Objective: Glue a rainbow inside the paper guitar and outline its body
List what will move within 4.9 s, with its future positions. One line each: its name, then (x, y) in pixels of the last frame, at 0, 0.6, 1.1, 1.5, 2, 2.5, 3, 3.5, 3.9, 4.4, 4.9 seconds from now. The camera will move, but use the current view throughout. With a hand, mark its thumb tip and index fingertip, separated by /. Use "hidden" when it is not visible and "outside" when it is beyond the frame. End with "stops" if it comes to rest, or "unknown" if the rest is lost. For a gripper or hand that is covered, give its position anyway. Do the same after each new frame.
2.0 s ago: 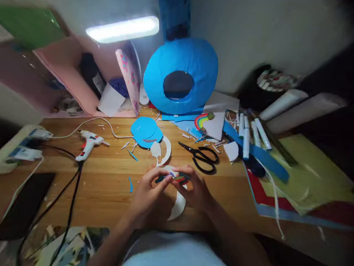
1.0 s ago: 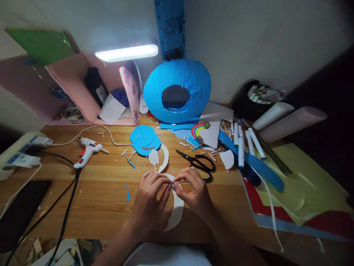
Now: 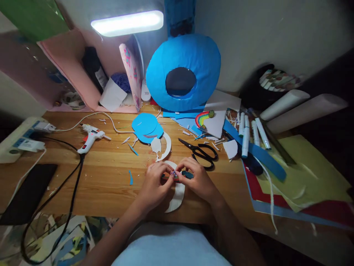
paper rainbow with blue clouds and white tab: (176, 175) (175, 174) (174, 174) (174, 174) (173, 173) (171, 174) (170, 175) (172, 177) (171, 181) stops
left hand: (174, 174)/(175, 177) (176, 174)/(174, 177) (173, 171)/(172, 173) (174, 171)/(173, 172) (171, 167)/(170, 168) (172, 166)/(170, 168) (171, 166)/(169, 167) (170, 164)/(169, 166) (169, 164)/(167, 167) (166, 163)/(165, 166) (167, 163)/(165, 166)
right hand: (176, 172)/(177, 175) (177, 171)/(177, 173) (177, 170)/(177, 173) (176, 172)/(177, 175) (174, 173)/(174, 170) (174, 171)/(173, 169) (173, 174)/(173, 174) (170, 174)/(171, 169) (171, 176)/(173, 175) (170, 177)/(173, 179) (168, 176)/(171, 177)

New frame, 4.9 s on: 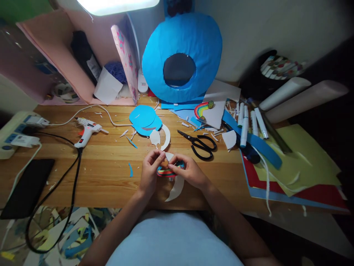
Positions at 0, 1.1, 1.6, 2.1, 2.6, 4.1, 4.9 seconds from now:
paper rainbow with blue clouds and white tab: (169, 172) (169, 159) (169, 159) (168, 159) (169, 143) (176, 74) (174, 74)
left hand: (166, 154)/(164, 157) (144, 148)/(164, 150) (169, 160)/(172, 158) (159, 152)/(162, 151) (162, 135)/(166, 138) (169, 65)/(168, 69) (154, 52)/(156, 56)
right hand: (168, 166)/(171, 168) (174, 160)/(172, 155) (175, 160)/(168, 155) (173, 161)/(174, 163) (175, 159)/(173, 163) (173, 60)/(173, 62) (176, 55)/(174, 61)

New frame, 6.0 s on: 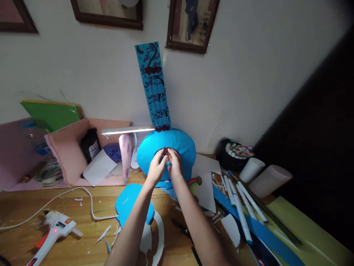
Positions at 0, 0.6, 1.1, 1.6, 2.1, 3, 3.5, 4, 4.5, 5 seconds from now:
paper rainbow with blue clouds and white tab: (168, 160) (166, 156) (169, 155) (169, 153) (188, 167) outside outside outside outside outside
blue paper guitar: (166, 148) (164, 149) (168, 148) (168, 147) (189, 159) (222, 226) (201, 240) outside outside outside
left hand: (168, 155)/(167, 149) (155, 151)/(156, 148) (152, 147)/(149, 145) (149, 136)/(149, 139) (166, 148)/(166, 151) (193, 205)/(190, 212) (177, 211)/(174, 216) (169, 236)/(163, 228) outside outside
right hand: (169, 147)/(167, 148) (167, 144)/(166, 148) (170, 143)/(171, 149) (171, 140)/(171, 145) (194, 156)/(192, 157) (261, 258)/(252, 242) outside outside outside outside

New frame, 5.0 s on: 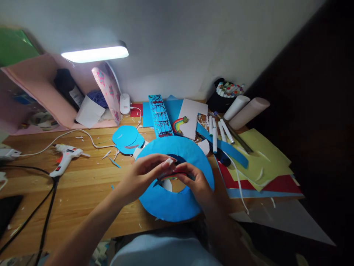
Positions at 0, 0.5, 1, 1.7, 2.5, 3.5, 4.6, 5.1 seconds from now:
paper rainbow with blue clouds and white tab: (173, 175) (181, 178) (177, 172) (176, 164) (164, 166) (161, 159) (66, 212) (73, 193)
left hand: (171, 164)/(177, 165) (172, 163)/(176, 159) (170, 161)/(175, 159) (171, 161)/(175, 158) (164, 156)/(166, 150) (161, 155)/(165, 152) (99, 191)/(103, 186) (93, 187)/(91, 179)
right hand: (176, 173)/(175, 170) (182, 174)/(185, 175) (177, 175)/(180, 170) (180, 166)/(181, 158) (177, 160)/(178, 157) (169, 156)/(168, 155) (107, 198)/(97, 192) (118, 200)/(107, 196)

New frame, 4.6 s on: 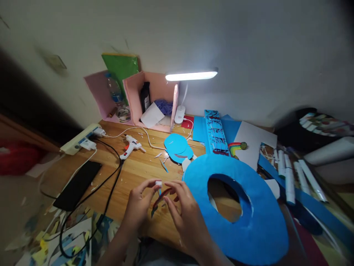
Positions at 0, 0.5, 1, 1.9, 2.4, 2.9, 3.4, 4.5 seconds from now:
paper rainbow with blue clouds and white tab: (160, 197) (148, 179) (149, 179) (148, 180) (149, 179) (151, 177) stops
white hot glue gun: (132, 145) (132, 145) (131, 146) (202, 185) (194, 187) (188, 189) (185, 190) (186, 192)
left hand: (158, 185)/(160, 182) (148, 178)/(147, 170) (129, 156)/(127, 155) (147, 181)/(151, 176) (152, 177)/(154, 172) (155, 179)/(155, 173) (157, 181)/(158, 175) (157, 181)/(156, 175)
right hand: (168, 196)/(162, 186) (176, 203)/(169, 195) (182, 208)/(173, 205) (191, 195)/(188, 202) (184, 199)/(183, 210) (182, 197)/(178, 206) (179, 197)/(178, 210) (180, 200)/(183, 217)

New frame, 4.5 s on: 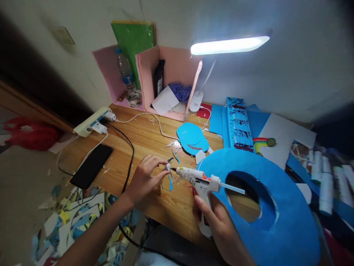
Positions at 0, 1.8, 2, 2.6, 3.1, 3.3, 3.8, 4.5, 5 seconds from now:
paper rainbow with blue clouds and white tab: (166, 169) (169, 172) (166, 171) (68, 197) (149, 217) (191, 226) (281, 257) outside outside
white hot glue gun: (201, 186) (235, 197) (235, 190) (154, 132) (146, 135) stops
left hand: (169, 171)/(168, 165) (172, 174)/(169, 161) (169, 172)/(162, 154) (82, 185)/(49, 172) (156, 198)/(138, 171) (191, 210)/(184, 181) (236, 232)/(242, 200) (308, 264)/(302, 214) outside/(307, 215)
right hand: (197, 195)/(199, 213) (224, 211)/(216, 228) (227, 203)/(215, 207) (149, 130)/(143, 138) (187, 157)/(180, 156) (220, 193)/(213, 176) outside outside outside

